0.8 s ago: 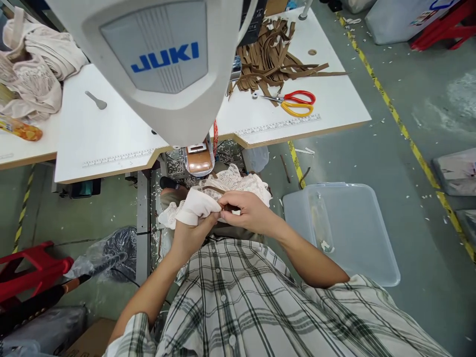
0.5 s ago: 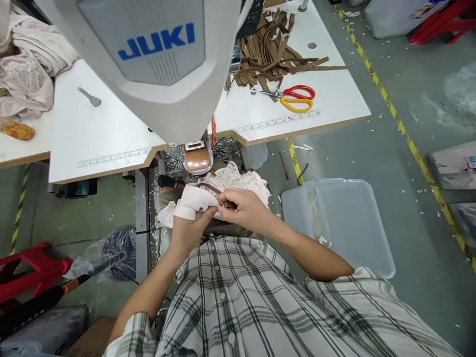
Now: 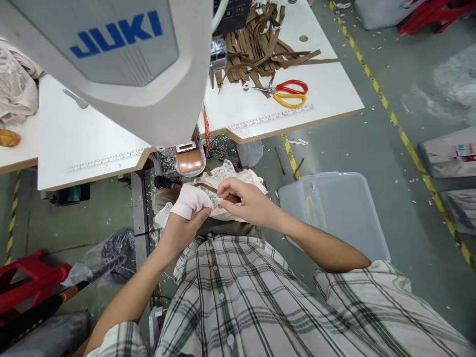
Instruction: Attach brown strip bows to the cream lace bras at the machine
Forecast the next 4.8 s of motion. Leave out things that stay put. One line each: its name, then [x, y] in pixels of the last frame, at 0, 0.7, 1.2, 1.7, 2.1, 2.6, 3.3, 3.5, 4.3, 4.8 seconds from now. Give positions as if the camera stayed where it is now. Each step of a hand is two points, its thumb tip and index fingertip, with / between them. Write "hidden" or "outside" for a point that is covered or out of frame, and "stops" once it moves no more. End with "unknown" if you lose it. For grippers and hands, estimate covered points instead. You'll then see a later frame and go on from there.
cream lace bra: [196, 198] [199, 195] [197, 191] [178, 188] [168, 171] [168, 169] [168, 169] [168, 168] [164, 176] [165, 174]
brown fabric strip: [212, 188] [227, 200] [226, 193] [216, 179] [197, 151] [206, 153] [199, 150] [198, 150] hidden hidden
left hand: [211, 205]/[213, 206] [214, 204]/[213, 211] [214, 194]/[212, 194] [126, 227]/[146, 179] [190, 202]/[187, 174] [186, 189]/[191, 170] [191, 186]/[191, 161] [185, 187]/[190, 165] [192, 180]/[184, 161] [195, 184]/[188, 161]
right hand: [222, 204]/[219, 196] [218, 208]/[221, 209] [216, 199]/[219, 202] [199, 180]/[199, 180] [198, 160]/[205, 158] [194, 160]/[200, 164] [204, 160]/[192, 159] [203, 159]/[193, 161] unknown

